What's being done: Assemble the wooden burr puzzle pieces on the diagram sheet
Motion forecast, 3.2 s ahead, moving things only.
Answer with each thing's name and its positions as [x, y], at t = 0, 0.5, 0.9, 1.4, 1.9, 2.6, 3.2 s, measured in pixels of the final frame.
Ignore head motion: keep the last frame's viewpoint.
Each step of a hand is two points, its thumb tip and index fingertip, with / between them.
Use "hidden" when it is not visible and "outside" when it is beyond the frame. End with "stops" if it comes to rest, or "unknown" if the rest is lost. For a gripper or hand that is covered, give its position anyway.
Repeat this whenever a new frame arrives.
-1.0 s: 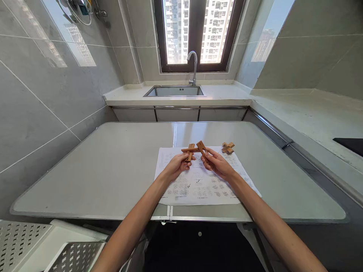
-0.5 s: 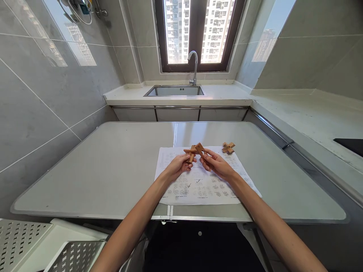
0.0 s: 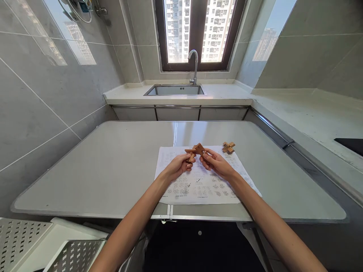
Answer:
crossed wooden burr puzzle pieces: [192, 153] [192, 152] [195, 153] [197, 152] [197, 153] [200, 151] [204, 147]
left hand: [193, 155]/[192, 159] [192, 154]/[191, 158] [196, 156]/[196, 161] [199, 160]/[198, 165] [201, 162]/[198, 166] [196, 153]/[194, 157] [187, 146]/[187, 156]
right hand: [204, 155]/[198, 151] [204, 156]/[199, 153] [202, 156]/[199, 155] [203, 155]/[199, 154] [203, 156]/[197, 154] [203, 155]/[198, 154] [208, 150]/[207, 154]

